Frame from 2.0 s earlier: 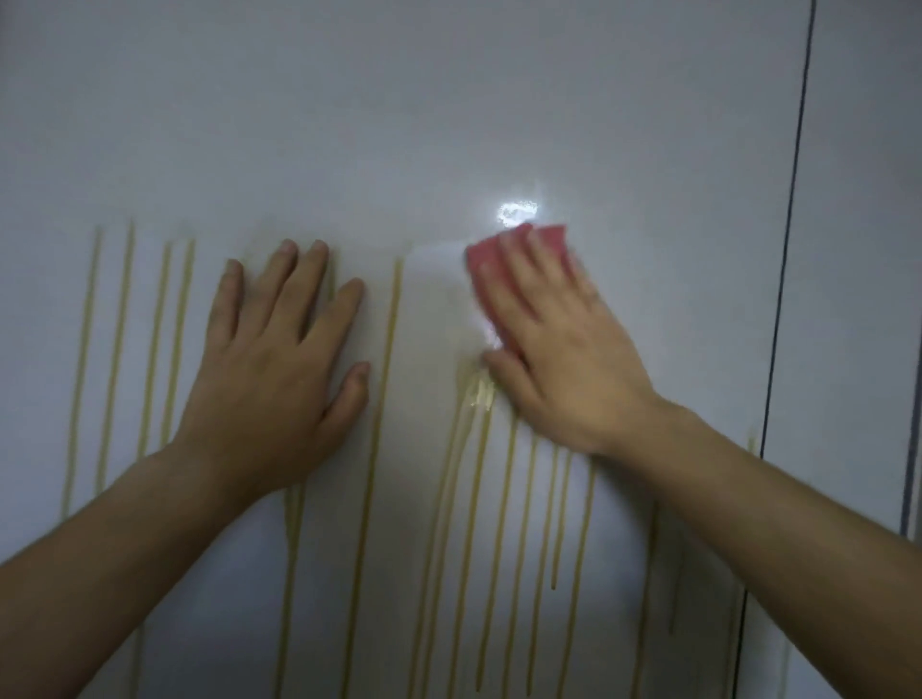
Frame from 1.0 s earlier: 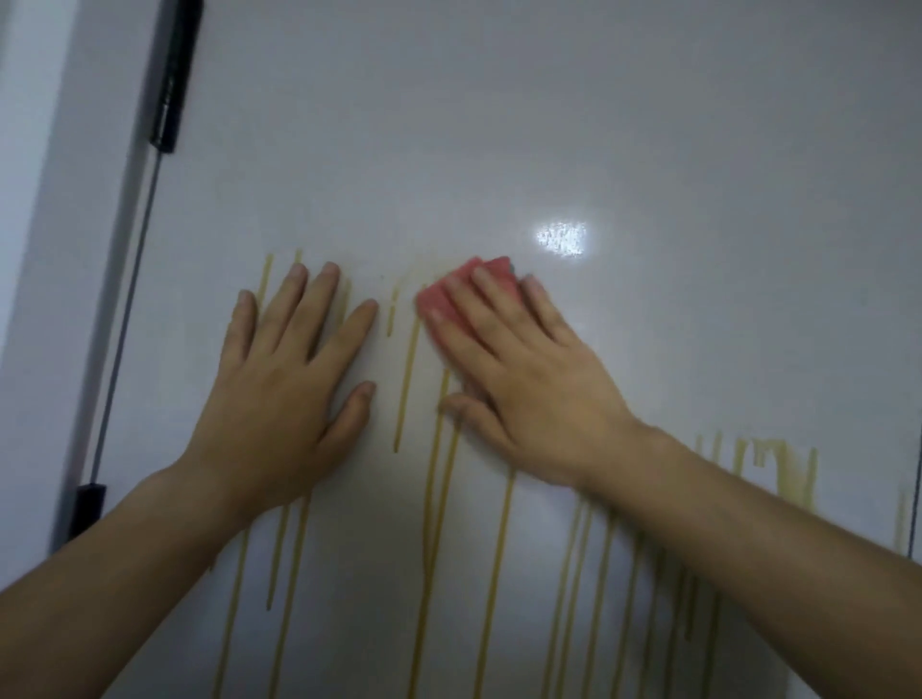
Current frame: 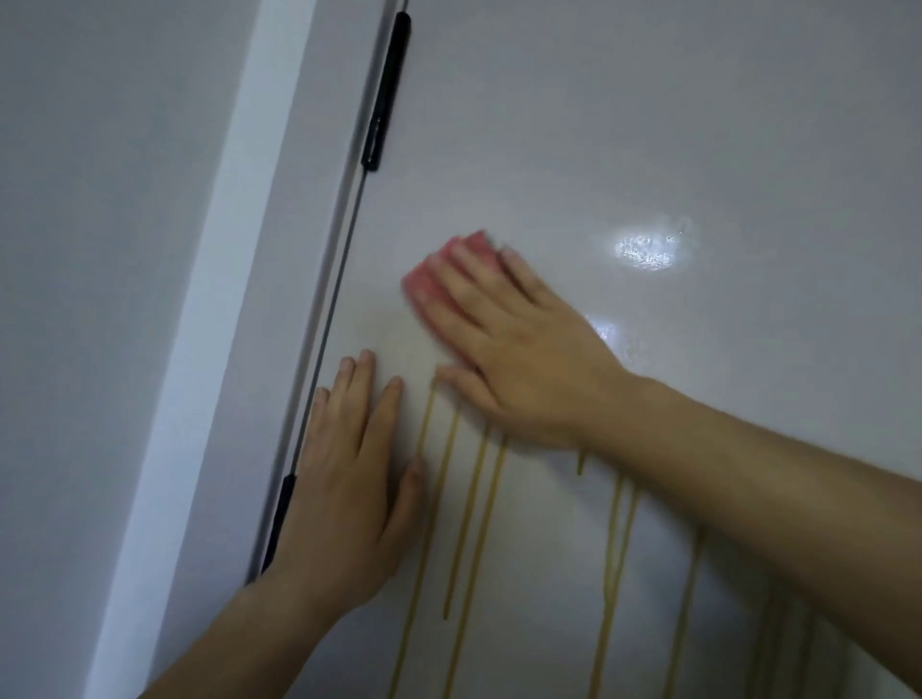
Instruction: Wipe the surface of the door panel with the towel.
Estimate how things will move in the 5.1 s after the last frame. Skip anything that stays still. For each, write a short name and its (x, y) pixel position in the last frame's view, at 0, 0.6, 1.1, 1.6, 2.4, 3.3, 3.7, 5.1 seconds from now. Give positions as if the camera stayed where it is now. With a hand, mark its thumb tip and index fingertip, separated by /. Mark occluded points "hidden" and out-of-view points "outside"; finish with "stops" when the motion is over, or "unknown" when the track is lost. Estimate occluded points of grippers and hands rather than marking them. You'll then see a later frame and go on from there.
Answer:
pink towel: (454, 274) (374, 296) (374, 378) (506, 414) (670, 466) outside outside outside
left hand: (414, 454)/(394, 378) (389, 546)/(368, 463) (377, 584)/(350, 497) (393, 556)/(352, 483) (550, 542)/(543, 457) (723, 596)/(721, 510) (877, 641)/(873, 540) outside
right hand: (442, 360)/(429, 275) (361, 388)/(345, 300) (374, 440)/(355, 366) (472, 513)/(488, 406) (646, 539)/(649, 442) (900, 538)/outside outside outside

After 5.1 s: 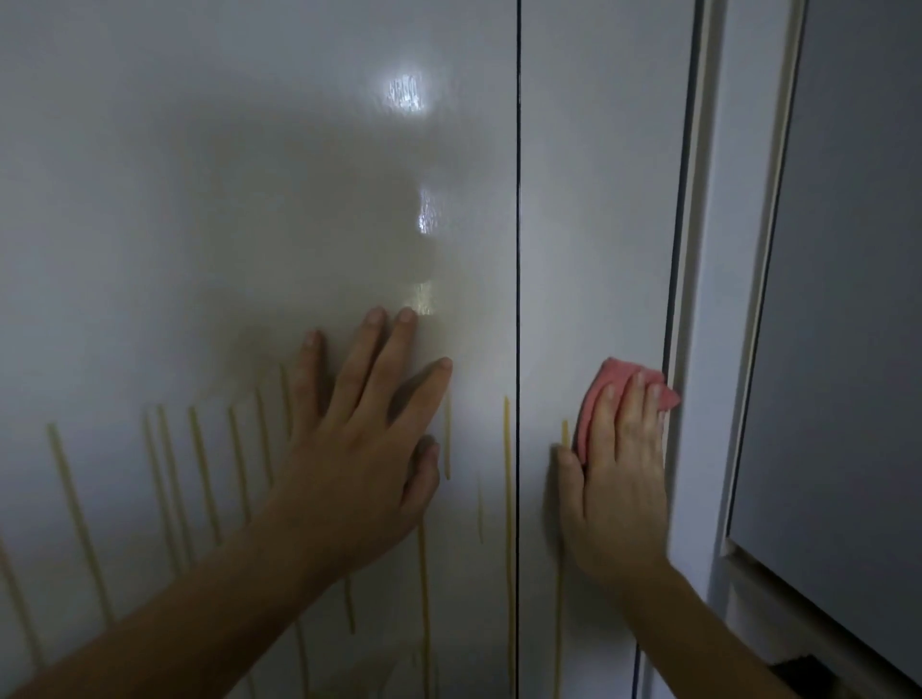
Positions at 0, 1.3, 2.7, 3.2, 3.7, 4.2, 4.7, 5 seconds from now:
pink towel: (622, 401) (554, 393) (307, 331) (216, 234) (93, 288) outside outside outside
left hand: (425, 439)/(425, 362) (388, 462)/(372, 376) (142, 472)/(121, 383) (26, 492)/outside outside outside outside outside
right hand: (565, 435)/(618, 376) (490, 437)/(538, 373) (286, 405)/(270, 322) (179, 310)/(197, 210) (69, 396)/(50, 287) outside outside outside

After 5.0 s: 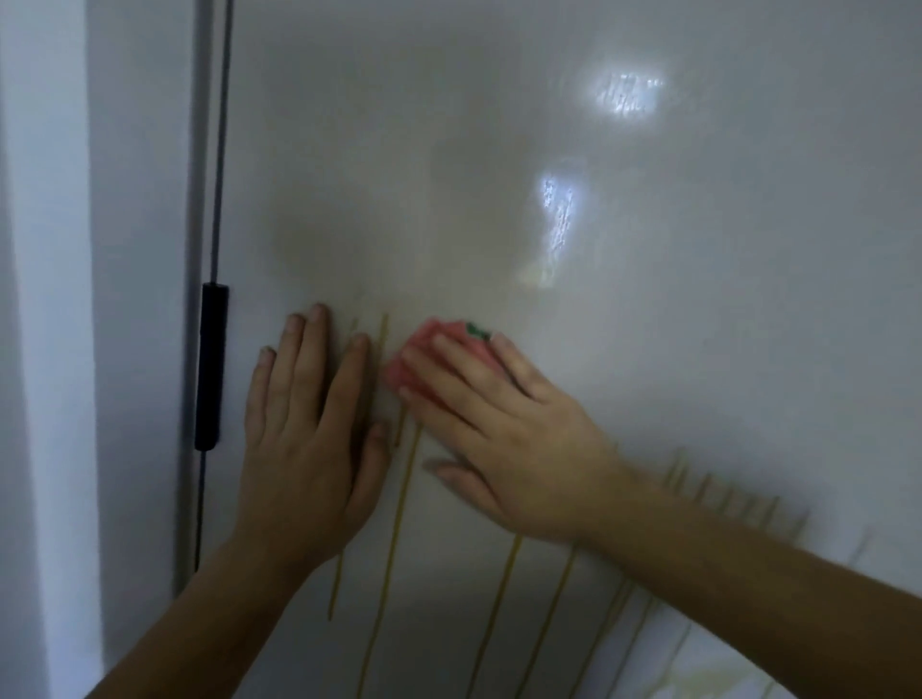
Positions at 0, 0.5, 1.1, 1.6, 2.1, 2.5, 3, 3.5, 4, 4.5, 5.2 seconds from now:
pink towel: (442, 363) (398, 340) (314, 376) (355, 444) (617, 422) (701, 467) (748, 538) outside outside outside (875, 658)
left hand: (376, 413)/(349, 333) (324, 455)/(272, 377) (308, 518)/(255, 446) (311, 529)/(258, 461) (381, 519)/(358, 442) (527, 545)/(534, 463) (655, 560)/(667, 480) (758, 588)/(779, 514) (808, 634)/(821, 554) (835, 680)/(836, 597) outside/(790, 620)
right hand: (437, 450)/(412, 368) (401, 419)/(364, 338) (326, 465)/(287, 383) (367, 519)/(327, 447) (556, 474)/(588, 403) (631, 504)/(684, 441) (685, 580)/(719, 514) (866, 566)/(915, 511) outside outside (810, 676)/(861, 633)

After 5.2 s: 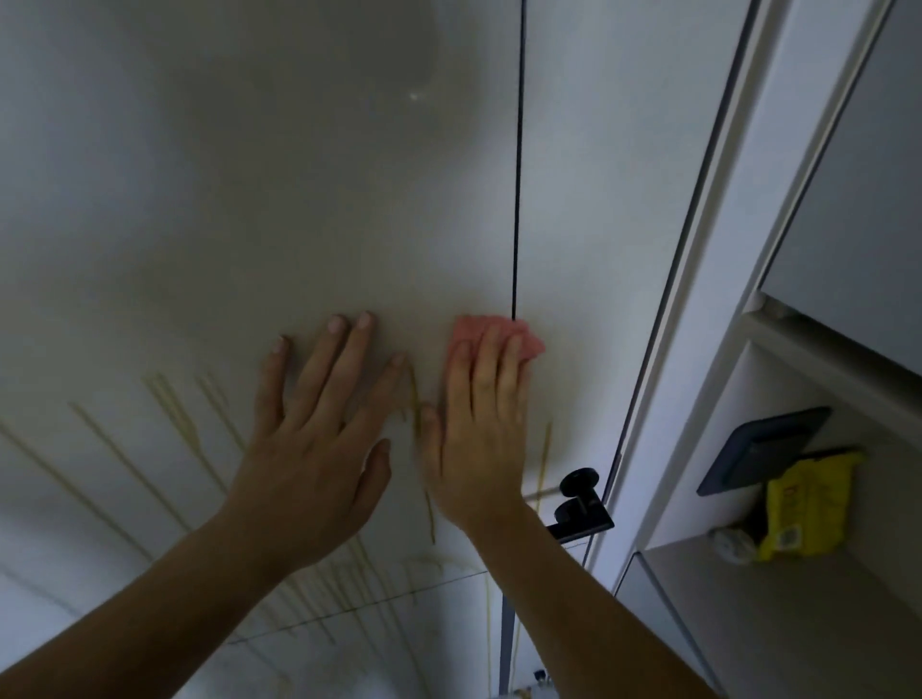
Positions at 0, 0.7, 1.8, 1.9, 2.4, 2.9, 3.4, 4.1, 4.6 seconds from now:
pink towel: (491, 350) (604, 375) (365, 330) (325, 371) (254, 376) (149, 223) (46, 360) outside outside
left hand: (381, 430)/(385, 348) (375, 442)/(385, 364) (216, 470)/(216, 380) (205, 478)/(207, 389) (132, 490)/(113, 400) (25, 486)/outside (13, 518)/outside outside outside
right hand: (433, 393)/(472, 332) (558, 379)/(625, 365) (307, 380)/(356, 311) (283, 427)/(300, 355) (242, 438)/(223, 368) (128, 307)/(124, 202) (31, 446)/(4, 360) outside outside

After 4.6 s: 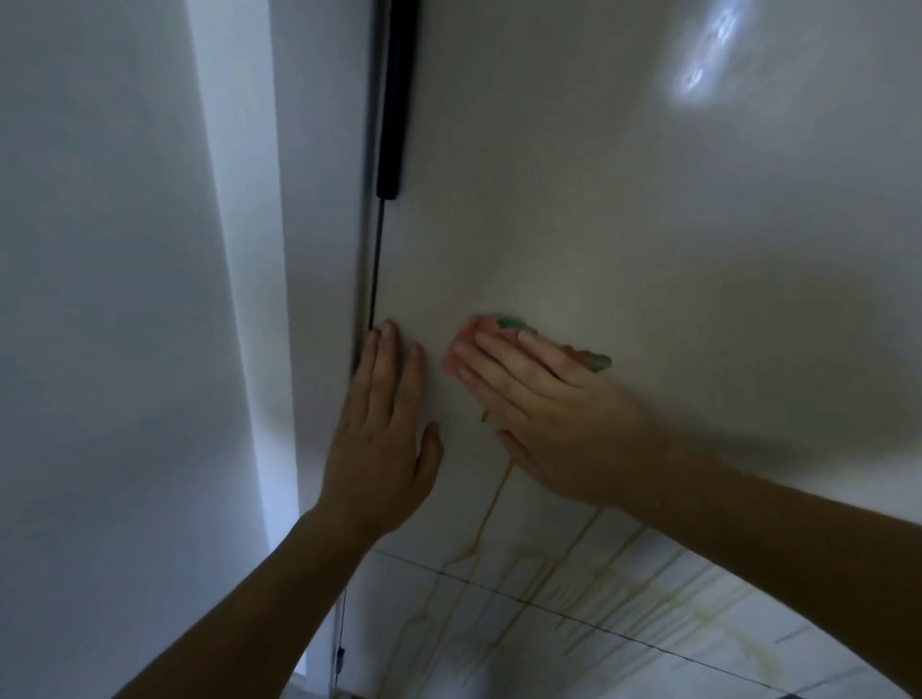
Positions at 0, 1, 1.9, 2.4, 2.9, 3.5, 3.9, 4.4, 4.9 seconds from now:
pink towel: (498, 349) (621, 413) outside outside outside (835, 582) (820, 594) (809, 547) (678, 492)
left hand: (431, 415)/(405, 341) (515, 452)/(510, 378) (722, 609)/(753, 566) (733, 613)/(756, 562) (698, 626)/(718, 570) (657, 599)/(674, 544) (633, 597)/(655, 554) (600, 580)/(613, 527) (562, 561)/(577, 514)
right hand: (501, 414)/(468, 342) (599, 465)/(591, 403) (914, 586)/outside outside (889, 619)/outside (756, 576)/(832, 553) (748, 591)/(814, 568) (739, 549)/(804, 517) (632, 518)/(661, 476)

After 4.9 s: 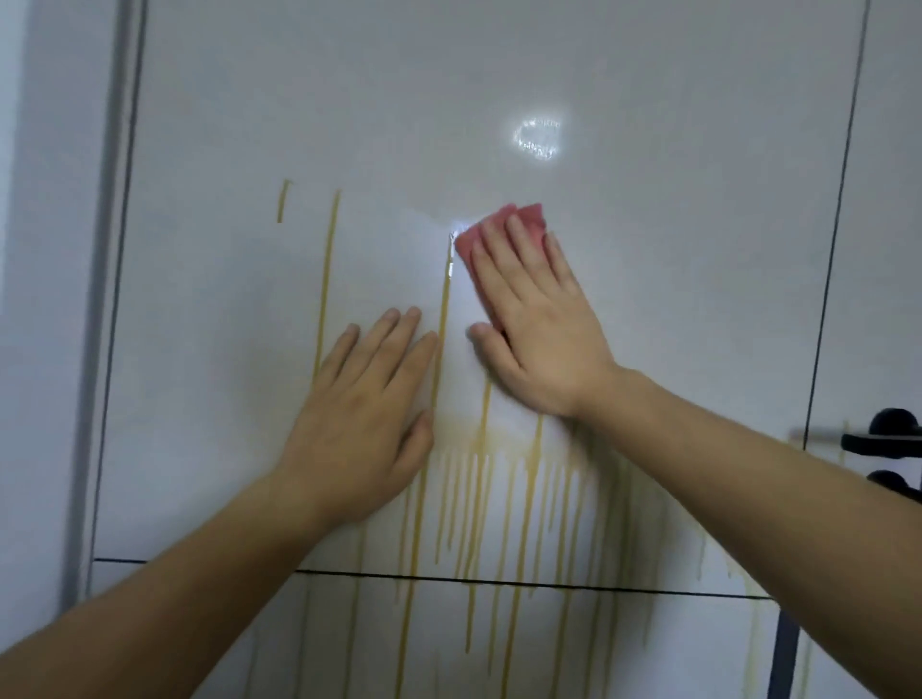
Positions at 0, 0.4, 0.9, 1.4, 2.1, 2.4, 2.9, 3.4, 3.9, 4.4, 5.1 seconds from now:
pink towel: (501, 242) (413, 286) (356, 192) (263, 137) (159, 233) (180, 314) (319, 319) (178, 474) (157, 493) (313, 506) (491, 317)
left hand: (421, 409)/(422, 335) (342, 400)/(329, 323) (230, 406)/(216, 328) (203, 431)/(191, 350) (195, 479)/(163, 400) (191, 491)/(159, 411) (189, 513)/(156, 435) (167, 609)/(134, 533) (165, 651)/(120, 578) (233, 601)/(217, 521) (341, 524)/(337, 441)
right hand: (479, 314)/(483, 236) (418, 368)/(395, 293) (351, 267)/(337, 186) (243, 218)/(237, 128) (179, 306)/(147, 238) (203, 383)/(168, 321) (304, 400)/(296, 318) (190, 544)/(145, 484) (173, 560)/(120, 503) (318, 569)/(287, 501) (458, 371)/(474, 296)

